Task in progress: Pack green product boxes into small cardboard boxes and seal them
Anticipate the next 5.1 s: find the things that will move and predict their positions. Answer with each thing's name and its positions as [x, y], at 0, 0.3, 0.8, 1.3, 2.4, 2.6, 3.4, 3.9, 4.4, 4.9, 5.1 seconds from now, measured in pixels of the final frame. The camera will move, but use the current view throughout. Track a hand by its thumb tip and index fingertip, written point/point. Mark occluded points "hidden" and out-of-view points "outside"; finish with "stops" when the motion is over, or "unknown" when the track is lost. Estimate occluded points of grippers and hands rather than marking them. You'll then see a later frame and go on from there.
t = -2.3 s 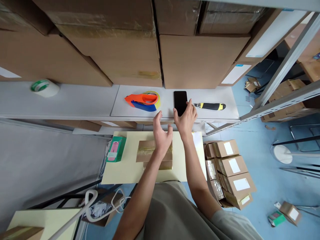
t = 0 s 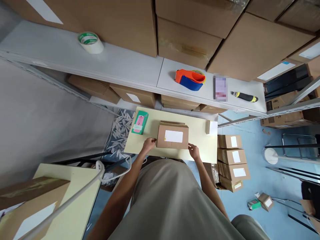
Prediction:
small brown cardboard box: [173, 136] [172, 135] [176, 129] [174, 136] [173, 145] [165, 152] outside outside stops
left hand: [156, 140]/[158, 138] [159, 125]/[160, 126] [155, 128]/[157, 129] [165, 141]/[158, 129] [164, 152]/[152, 143] [154, 160]/[142, 151] outside outside outside outside outside
right hand: [187, 144]/[186, 143] [192, 133]/[190, 133] [195, 139]/[189, 141] [180, 141]/[191, 136] [180, 148]/[190, 138] [174, 154]/[184, 142] outside/[66, 228] [42, 235]/[48, 225] outside [26, 232]/[19, 222] [9, 235]/[7, 226]

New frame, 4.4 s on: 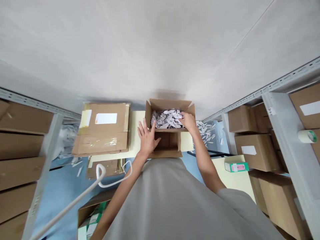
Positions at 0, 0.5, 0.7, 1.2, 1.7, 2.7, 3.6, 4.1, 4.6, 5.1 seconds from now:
small brown cardboard box: [167, 143] [167, 143] [167, 143] [163, 146] [162, 145] [164, 145] [165, 144] [176, 158] [218, 196] [257, 219]
crumpled white paper wad: hidden hidden [173, 120] [169, 139] [170, 141] [172, 140] [172, 140] [182, 157] [218, 203] [252, 217]
crumpled white paper wad: hidden hidden hidden hidden hidden [160, 115] [153, 142] [165, 153] [208, 180] [241, 191]
left hand: [160, 138]/[155, 121] [150, 142]/[149, 124] [149, 142]/[150, 124] [149, 141]/[151, 125] [148, 141]/[151, 125] [148, 142]/[148, 125] [149, 145]/[141, 132] [157, 154]/[156, 153] [199, 171]/[200, 171] [238, 187]/[239, 187]
right hand: [180, 119]/[180, 115] [170, 129]/[171, 122] [172, 125]/[174, 120] [165, 145]/[167, 140] [170, 142]/[171, 139] [158, 116]/[159, 109] [175, 144]/[180, 140] [193, 165]/[193, 164] [225, 219]/[224, 219] [251, 234]/[248, 235]

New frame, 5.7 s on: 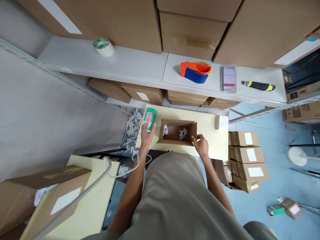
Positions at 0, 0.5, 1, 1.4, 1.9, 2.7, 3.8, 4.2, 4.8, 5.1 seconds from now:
small brown cardboard box: [178, 132] [178, 138] [178, 138] [178, 138] [178, 138] [179, 134] [54, 228] outside outside outside
green product box: [150, 119] [148, 117] [155, 114] [179, 131] [175, 132] [175, 130] [101, 185] [62, 230] [47, 238] [48, 239]
left hand: [153, 125]/[149, 123] [154, 125]/[146, 122] [157, 130]/[149, 123] [169, 142]/[169, 130] [160, 137]/[168, 127] [160, 130]/[158, 123] [78, 212]/[80, 212] outside outside outside
right hand: [192, 135]/[195, 138] [198, 135]/[199, 139] [181, 136]/[181, 135] [187, 139]/[187, 134] [186, 139]/[186, 130] [192, 133]/[194, 131] [120, 167]/[128, 164] [75, 200]/[85, 195] [13, 222]/[25, 213] [25, 203]/[28, 197]

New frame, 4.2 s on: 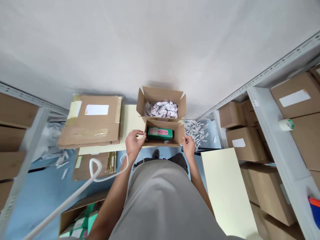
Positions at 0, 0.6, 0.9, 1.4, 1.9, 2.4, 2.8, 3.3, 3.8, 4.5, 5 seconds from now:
small brown cardboard box: [162, 133] [155, 124] [153, 125] [152, 127] [152, 127] [150, 125] [152, 124] [146, 125] [147, 126] [152, 128] [163, 131]
green product box: [161, 134] [158, 129] [157, 129] [157, 129] [157, 129] [157, 129] [157, 129] [157, 129] [157, 129] [154, 129] [159, 132]
crumpled white paper wad: hidden hidden hidden hidden [174, 107] [166, 129] [164, 129] stops
crumpled white paper wad: hidden hidden hidden hidden hidden hidden hidden hidden [152, 110] [154, 127] [157, 129]
left hand: [144, 133]/[144, 135] [151, 120]/[153, 114] [150, 117]/[154, 118] [148, 122]/[152, 121] [146, 120]/[149, 117] [147, 122]/[149, 117] [148, 120]/[152, 117] [149, 127]/[149, 119] [144, 132]/[141, 123] [143, 131]/[142, 124] [145, 131]/[145, 128]
right hand: [183, 137]/[183, 140] [178, 114]/[177, 115] [171, 105]/[172, 103] [173, 107]/[174, 108] [172, 107]/[172, 107] [167, 127]/[167, 130] [163, 121]/[163, 123] [151, 113]/[154, 111] [153, 112]/[153, 108] [159, 131]/[162, 127] [176, 139]/[176, 142]

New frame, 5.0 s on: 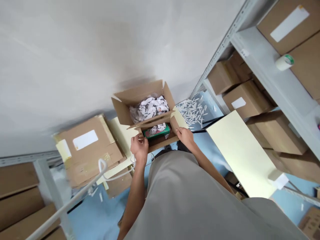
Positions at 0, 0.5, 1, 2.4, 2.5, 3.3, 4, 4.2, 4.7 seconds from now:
small brown cardboard box: [160, 133] [193, 135] [228, 145] [239, 149] [239, 148] [249, 151] [257, 153] stops
green product box: [158, 131] [197, 133] [239, 144] hidden hidden hidden hidden hidden hidden
orange and blue tape dispenser: outside outside outside outside outside outside outside [317, 140] [274, 147]
crumpled white paper wad: [162, 127] [200, 133] [238, 146] hidden hidden hidden hidden hidden hidden
crumpled white paper wad: [154, 129] [196, 131] [237, 142] hidden hidden hidden hidden hidden hidden
left hand: [144, 138]/[142, 134] [183, 129]/[183, 126] [228, 134]/[228, 132] [243, 141]/[241, 141] [242, 140]/[240, 141] [268, 138]/[268, 140] [283, 146]/[287, 148] [270, 146]/[272, 146] [271, 154]/[262, 149]
right hand: [177, 130]/[178, 133] [213, 145]/[210, 149] [249, 161]/[242, 162] [262, 161]/[257, 159] [261, 161]/[257, 159] [286, 151]/[283, 147] outside [307, 141]/[311, 140] [275, 150]/[267, 152]

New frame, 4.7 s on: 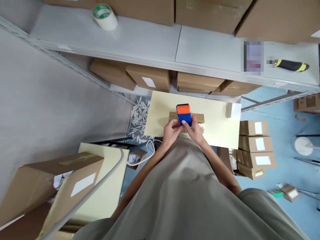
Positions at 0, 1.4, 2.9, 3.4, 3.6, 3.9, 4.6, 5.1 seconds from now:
orange and blue tape dispenser: [184, 115] [185, 129] [188, 124] [190, 125] [189, 124] [191, 123] [228, 125] [213, 127]
left hand: [186, 125]/[180, 124] [176, 123]/[176, 124] [173, 116]/[173, 112] [175, 113]/[178, 113] [176, 113]/[177, 113] stops
right hand: [183, 120]/[187, 122] [185, 131]/[188, 131] [185, 126]/[194, 125] [186, 126]/[194, 127] [186, 125]/[194, 127] [186, 124]/[192, 127] [227, 127]/[231, 130] [210, 130]/[215, 129]

